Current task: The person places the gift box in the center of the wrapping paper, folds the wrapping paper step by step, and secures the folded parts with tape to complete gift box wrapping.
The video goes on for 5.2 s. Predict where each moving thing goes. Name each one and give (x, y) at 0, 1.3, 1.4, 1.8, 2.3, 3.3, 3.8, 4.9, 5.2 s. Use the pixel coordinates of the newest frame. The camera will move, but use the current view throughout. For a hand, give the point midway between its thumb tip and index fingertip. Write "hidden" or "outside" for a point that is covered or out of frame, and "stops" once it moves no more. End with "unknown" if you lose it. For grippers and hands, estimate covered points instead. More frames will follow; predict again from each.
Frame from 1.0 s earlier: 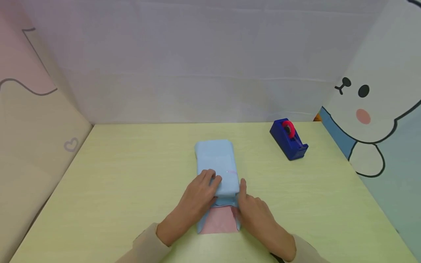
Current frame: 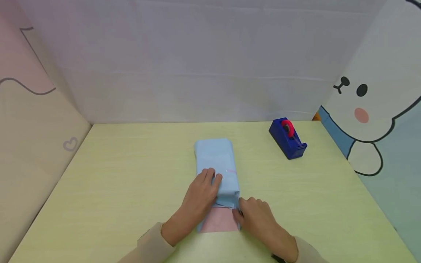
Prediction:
left hand: (213, 181) (213, 181) (213, 181) (214, 181) (216, 184) (216, 189) (216, 190) (213, 181) (214, 181)
right hand: (238, 213) (225, 212) (225, 212) (224, 211) (222, 210) (224, 220) (234, 205) (227, 187) (227, 186)

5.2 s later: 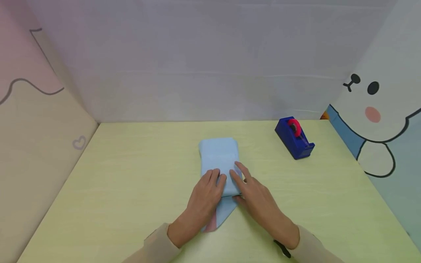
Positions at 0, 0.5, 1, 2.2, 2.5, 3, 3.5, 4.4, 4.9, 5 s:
left hand: (218, 181) (218, 181) (214, 190) (205, 211) (210, 207) (216, 206) (221, 210) (223, 208) (223, 205) (222, 205)

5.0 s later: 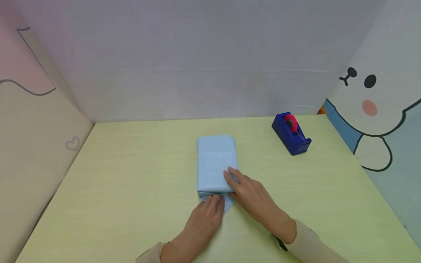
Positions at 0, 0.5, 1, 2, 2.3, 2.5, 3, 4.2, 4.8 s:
left hand: (219, 203) (218, 211) (220, 207) (220, 204) (218, 204) (218, 206) (216, 212) (218, 204) (218, 203)

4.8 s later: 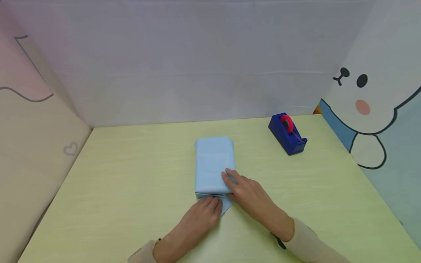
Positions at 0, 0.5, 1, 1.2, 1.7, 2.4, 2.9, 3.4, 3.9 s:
left hand: (216, 204) (218, 213) (216, 207) (217, 207) (217, 206) (216, 213) (218, 213) (217, 213) (221, 211)

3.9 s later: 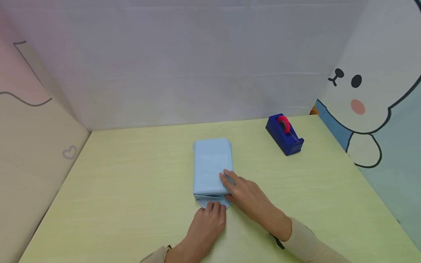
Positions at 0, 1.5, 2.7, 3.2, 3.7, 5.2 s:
left hand: (219, 212) (210, 198) (207, 190) (210, 191) stops
right hand: (222, 186) (222, 186) (220, 187) (221, 187) (221, 187) (247, 167)

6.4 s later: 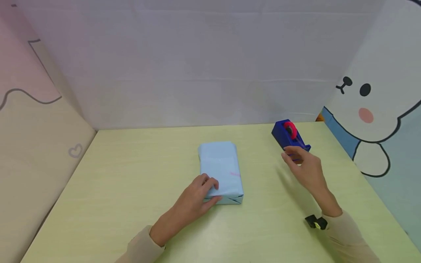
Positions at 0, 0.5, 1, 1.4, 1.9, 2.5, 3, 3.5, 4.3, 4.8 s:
right hand: (282, 153) (290, 149) (298, 147) (303, 146) (304, 145) (304, 145) (305, 147) stops

